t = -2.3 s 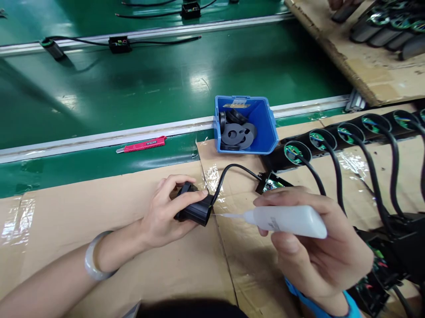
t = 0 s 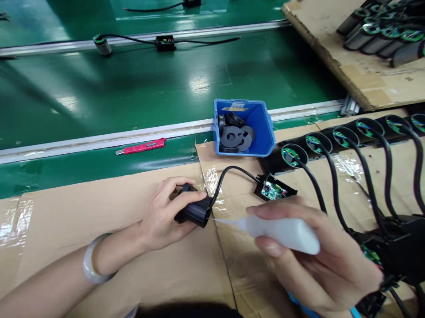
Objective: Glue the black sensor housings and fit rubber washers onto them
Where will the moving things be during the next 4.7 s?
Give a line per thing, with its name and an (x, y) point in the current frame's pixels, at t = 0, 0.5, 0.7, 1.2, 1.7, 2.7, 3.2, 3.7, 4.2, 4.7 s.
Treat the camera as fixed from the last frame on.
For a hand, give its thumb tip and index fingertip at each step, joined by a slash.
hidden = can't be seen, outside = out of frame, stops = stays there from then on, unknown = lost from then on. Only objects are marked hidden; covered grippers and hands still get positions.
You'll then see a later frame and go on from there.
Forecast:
black sensor housing with cable and circuit box: (195, 207) (210, 224) (209, 224) (209, 224) (209, 223) (189, 205) (192, 205) (180, 224) (188, 212) (189, 210)
white glue bottle: hidden hidden hidden (274, 262) (274, 259) (176, 136) stops
black rubber washer: hidden hidden hidden hidden hidden hidden (226, 124) (219, 159) (175, 203) (180, 202)
left hand: (200, 212)/(206, 197) (228, 258)/(211, 210) (227, 256)/(210, 210) (229, 257)/(210, 211) (229, 256)/(210, 211) (196, 220)/(196, 197) (199, 218)/(193, 198) (209, 245)/(195, 171) (181, 212)/(190, 192) (183, 218)/(194, 200)

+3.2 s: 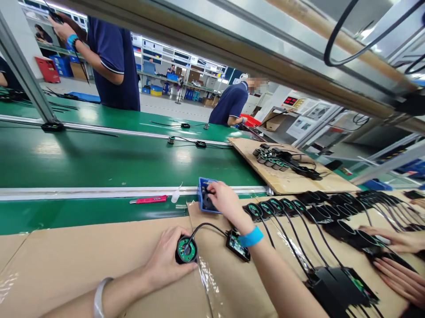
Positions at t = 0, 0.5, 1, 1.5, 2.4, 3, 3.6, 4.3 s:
black rubber washer: (209, 192) (207, 211) (181, 237) (185, 237) (190, 239) (190, 241) (190, 246) (186, 245)
left hand: (192, 264)/(188, 243) (204, 264)/(196, 213) (185, 244)/(191, 230) (187, 247)/(193, 237) (200, 251)/(197, 235) (202, 251)/(194, 239) (202, 255)/(195, 242) (197, 234)/(197, 247)
right hand: (201, 191)/(204, 190) (209, 208)/(212, 209) (191, 262)/(195, 236) (198, 254)/(201, 244) (214, 246)/(206, 246) (215, 245)/(206, 245) (211, 255)/(196, 251) (199, 260)/(193, 259)

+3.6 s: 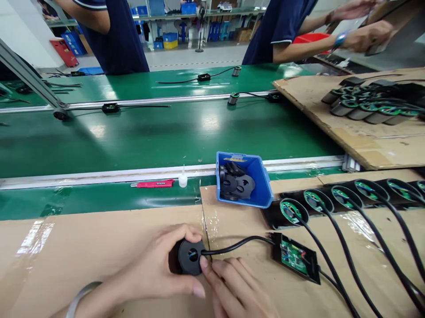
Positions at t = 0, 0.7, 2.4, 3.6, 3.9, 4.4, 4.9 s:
black sensor housing with cable and circuit box: (189, 258) (186, 258) (185, 263) (188, 261) (186, 261) (169, 245) (148, 215)
black rubber washer: (191, 255) (186, 250) hidden (187, 256) (185, 257) (169, 240) (147, 211)
left hand: (207, 273)/(200, 248) (203, 238)/(204, 251) unknown
right hand: (220, 276)/(200, 262) (204, 276)/(196, 268) (202, 275)/(194, 271) (193, 278)/(189, 262) (196, 277)/(192, 259) (211, 266)/(191, 251) (282, 210)/(294, 200)

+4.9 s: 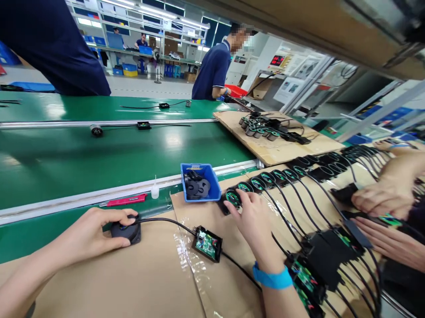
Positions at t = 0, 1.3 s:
black sensor housing with cable and circuit box: (126, 231) (122, 239)
black sensor housing with cable and circuit box: (231, 201) (143, 307)
left hand: (130, 238)/(131, 228) (159, 306)/(161, 288)
right hand: (229, 200)/(235, 193) outside/(290, 294)

